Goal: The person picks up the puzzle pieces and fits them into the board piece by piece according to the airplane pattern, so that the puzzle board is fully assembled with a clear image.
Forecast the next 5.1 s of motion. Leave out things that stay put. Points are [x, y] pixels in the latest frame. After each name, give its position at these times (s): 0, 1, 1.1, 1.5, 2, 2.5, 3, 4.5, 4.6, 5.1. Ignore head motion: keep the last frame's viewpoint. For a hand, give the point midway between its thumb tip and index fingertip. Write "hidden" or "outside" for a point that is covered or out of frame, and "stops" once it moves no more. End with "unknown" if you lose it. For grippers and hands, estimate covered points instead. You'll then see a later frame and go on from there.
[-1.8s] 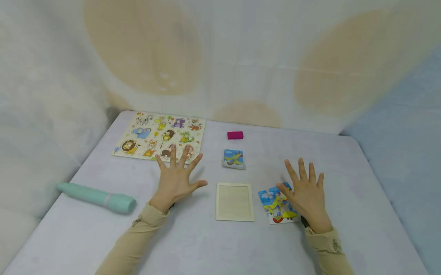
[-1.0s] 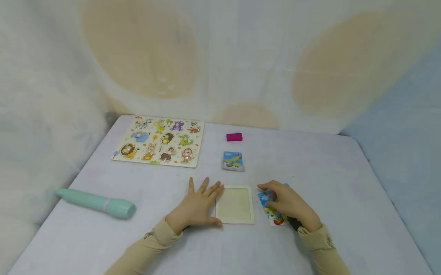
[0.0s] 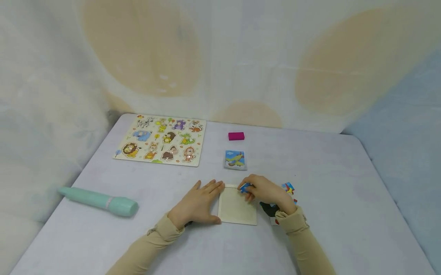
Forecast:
blue sky corner puzzle piece: [245, 188] [226, 191] stops
blue cloud edge puzzle piece: [277, 192] [277, 192] [277, 192] [277, 192] [275, 189] [257, 188] [234, 192] stops
red tail corner puzzle piece: [289, 188] [289, 188] [289, 188] [289, 188] [289, 188] [289, 188] [289, 188] [288, 185] [288, 185] [261, 187]
right hand: [244, 189] [227, 191] [229, 189] [272, 188] [274, 190] [261, 186] [238, 189] [287, 187] [288, 186] [265, 183]

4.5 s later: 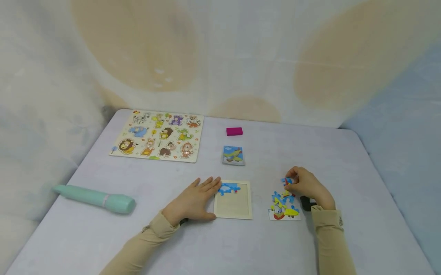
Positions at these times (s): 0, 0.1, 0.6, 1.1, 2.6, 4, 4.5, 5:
red tail corner puzzle piece: [287, 181] [287, 181] [260, 183] [243, 189] stops
yellow fuselage puzzle piece: [278, 199] [278, 199] [278, 199] hidden [280, 202] [232, 201] stops
right hand: [286, 183] [287, 182] [264, 179] [246, 185] [278, 203] [234, 195] [242, 191] [292, 196]

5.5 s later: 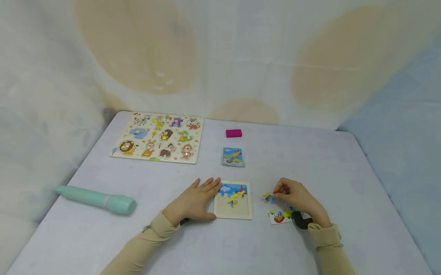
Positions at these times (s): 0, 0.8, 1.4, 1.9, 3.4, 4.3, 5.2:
blue and yellow tail edge puzzle piece: [269, 197] [243, 199] stops
sky and wing edge puzzle piece: [296, 207] [296, 207] [296, 207] [296, 207] [224, 197] stops
red nose corner puzzle piece: [276, 218] [276, 218] [276, 218] [276, 218] [276, 218] [259, 192] [226, 207]
right hand: [274, 195] [246, 196] [251, 194] [297, 209] [237, 196] [257, 193] [226, 203]

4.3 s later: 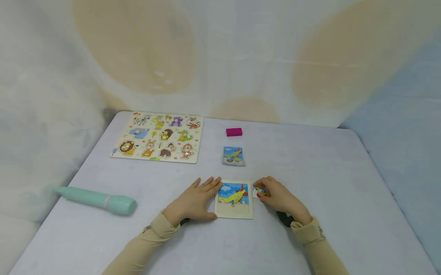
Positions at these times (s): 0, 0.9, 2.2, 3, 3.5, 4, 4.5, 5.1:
red nose corner puzzle piece: [259, 192] [226, 207] stops
yellow and white edge puzzle piece: [287, 215] [287, 215] [268, 195] [233, 208] stops
yellow wingtip corner puzzle piece: [276, 193] [276, 193] [276, 193] [276, 193] [276, 193] [275, 194] [270, 185] [268, 181]
right hand: [258, 192] [226, 203] [269, 196] [236, 206] [240, 200] [274, 195] [271, 187] [268, 184]

